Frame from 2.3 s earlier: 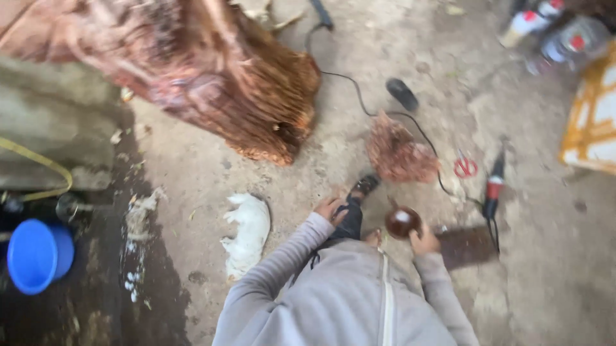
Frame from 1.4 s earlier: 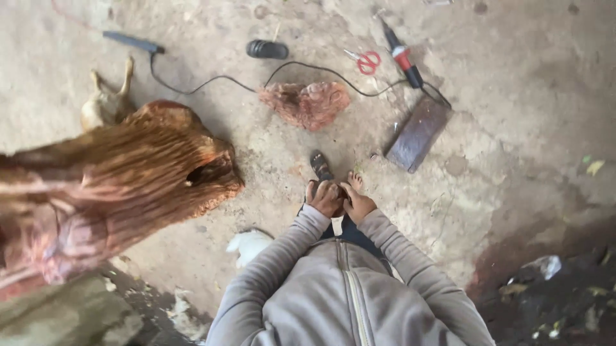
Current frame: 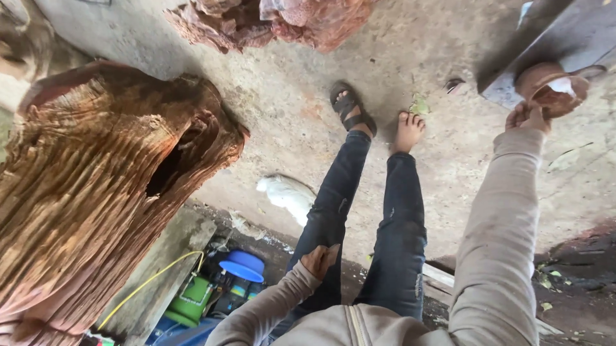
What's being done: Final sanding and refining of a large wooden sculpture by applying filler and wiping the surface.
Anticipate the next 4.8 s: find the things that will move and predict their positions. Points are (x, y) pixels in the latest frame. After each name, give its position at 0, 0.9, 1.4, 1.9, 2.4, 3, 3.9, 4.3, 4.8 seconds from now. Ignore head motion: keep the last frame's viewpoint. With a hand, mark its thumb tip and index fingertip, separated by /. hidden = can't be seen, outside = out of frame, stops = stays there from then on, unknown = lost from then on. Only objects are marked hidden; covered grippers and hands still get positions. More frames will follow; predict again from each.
small brown bowl: (552, 90) (513, 127) (513, 127) hidden hidden hidden hidden hidden hidden
folded piece of sandpaper: hidden hidden (370, 224) (66, 276) (1, 234) outside outside outside outside
left hand: (328, 253)/(327, 254) (279, 263)/(283, 256) (181, 290)/(185, 284) outside outside outside outside outside outside
right hand: (533, 102)/(534, 101) (445, 250)/(447, 247) (343, 218)/(350, 202) (67, 273)/(69, 270) (17, 237)/(11, 233) outside outside outside outside

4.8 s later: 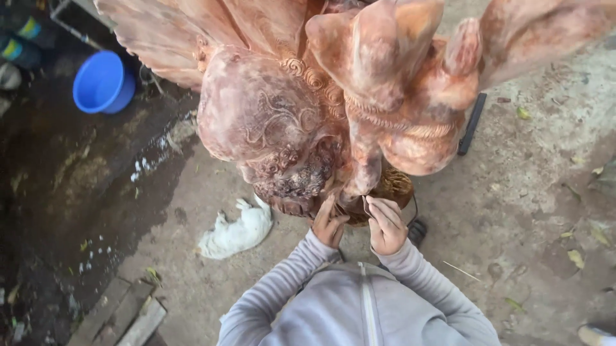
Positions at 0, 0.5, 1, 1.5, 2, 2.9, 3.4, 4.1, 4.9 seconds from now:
folded piece of sandpaper: (367, 205) (293, 141) (298, 124) (259, 76) (259, 79) (280, 144) (261, 107) (251, 85) (346, 210)
left hand: (341, 218)/(348, 215) (263, 183)/(218, 153) (258, 172)/(212, 137) (258, 169)/(213, 136) (256, 169)/(213, 138) (257, 170)/(216, 139) (259, 168)/(220, 138) (258, 168)/(215, 143) (264, 174)/(221, 147)
right hand: (369, 216)/(368, 203) (294, 142)/(291, 123) (303, 136)/(300, 112) (276, 95)/(262, 72) (274, 95)/(258, 72) (285, 142)/(269, 120) (268, 109)/(250, 87) (264, 101)/(253, 77) (350, 217)/(349, 201)

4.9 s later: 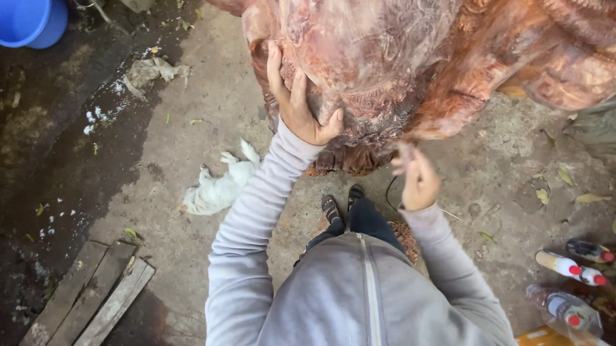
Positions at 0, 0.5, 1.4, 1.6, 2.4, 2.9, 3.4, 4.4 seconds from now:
folded piece of sandpaper: (405, 156) (363, 169) (327, 153) (322, 156) (313, 159) (334, 166) (346, 159) (350, 190)
left hand: (341, 111)/(301, 70) (291, 153)/(278, 133) (299, 268)/(285, 264) (298, 261)/(285, 256) (299, 253)/(284, 248) (299, 253)/(283, 249) (300, 249)/(286, 244) (346, 190)/(346, 187)
right hand: (413, 162)/(408, 146) (364, 177)/(356, 166) (327, 169)/(327, 147) (325, 170)/(322, 150) (321, 171)/(313, 154) (335, 176)/(328, 160) (346, 174)/(344, 152) (355, 196)/(351, 189)

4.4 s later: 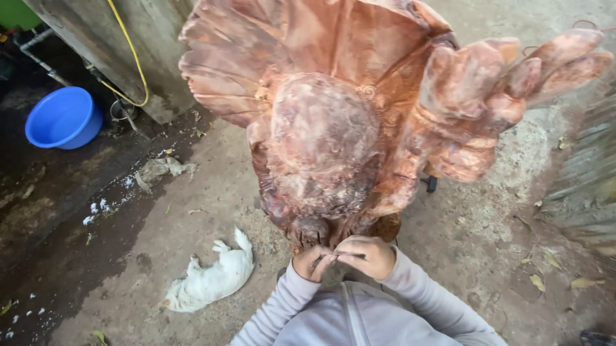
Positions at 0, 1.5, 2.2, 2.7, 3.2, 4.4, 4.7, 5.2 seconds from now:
folded piece of sandpaper: (336, 255) (295, 132) (315, 127) (299, 109) (304, 121) (304, 111) (289, 119) (327, 171)
left hand: (332, 256)/(333, 253) (308, 175)/(293, 146) (307, 179)/(295, 149) (307, 179)/(295, 149) (307, 179)/(294, 149) (307, 177)/(290, 146) (304, 176)/(286, 146) (306, 176)/(290, 152)
right hand: (339, 258)/(335, 252) (302, 148)/(295, 123) (315, 139)/(309, 115) (301, 119)/(297, 94) (310, 133)/(306, 109) (311, 131)/(307, 106) (290, 133)/(288, 105) (322, 174)/(339, 165)

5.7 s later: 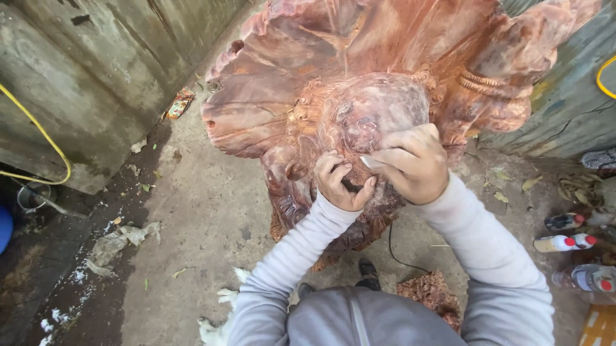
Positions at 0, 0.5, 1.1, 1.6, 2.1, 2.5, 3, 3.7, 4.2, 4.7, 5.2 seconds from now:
folded piece of sandpaper: (372, 162) (406, 169) (366, 178) (364, 178) (390, 162) (380, 167) (410, 170) (386, 174) (393, 178) (381, 173) (371, 164)
right hand: (376, 160)/(380, 160) (393, 167)/(402, 165) (372, 174)/(375, 176) (368, 171)/(377, 175) (382, 159)/(404, 148) (374, 161)/(391, 159) (405, 163)/(416, 164) (384, 166)/(394, 168) (393, 164)/(411, 179) (378, 156)/(397, 172) (371, 145)/(394, 162)

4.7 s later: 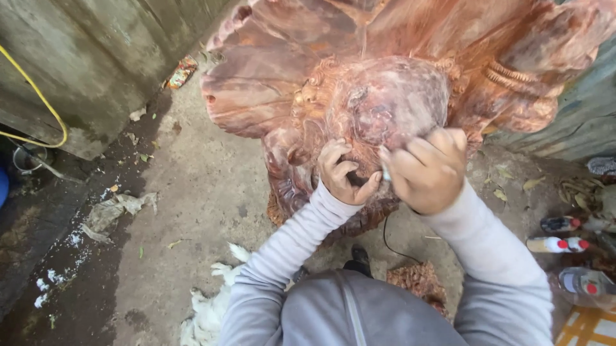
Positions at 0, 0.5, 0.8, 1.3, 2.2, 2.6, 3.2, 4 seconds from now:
folded piece of sandpaper: (386, 167) (377, 158) (390, 166) (384, 158) (374, 144) (399, 146) (390, 344) outside
left hand: (376, 175)/(354, 170) (376, 173)/(354, 168) (376, 171)/(353, 167) (380, 172)/(352, 168) (378, 175)/(351, 168) (384, 173)/(353, 170) (360, 263)/(359, 246) outside
right hand: (386, 149)/(404, 168) (379, 137)/(401, 157) (379, 141)/(403, 156) (347, 121)/(362, 128) (363, 114)/(379, 122) (392, 117)/(413, 135) (389, 325)/(394, 337) outside

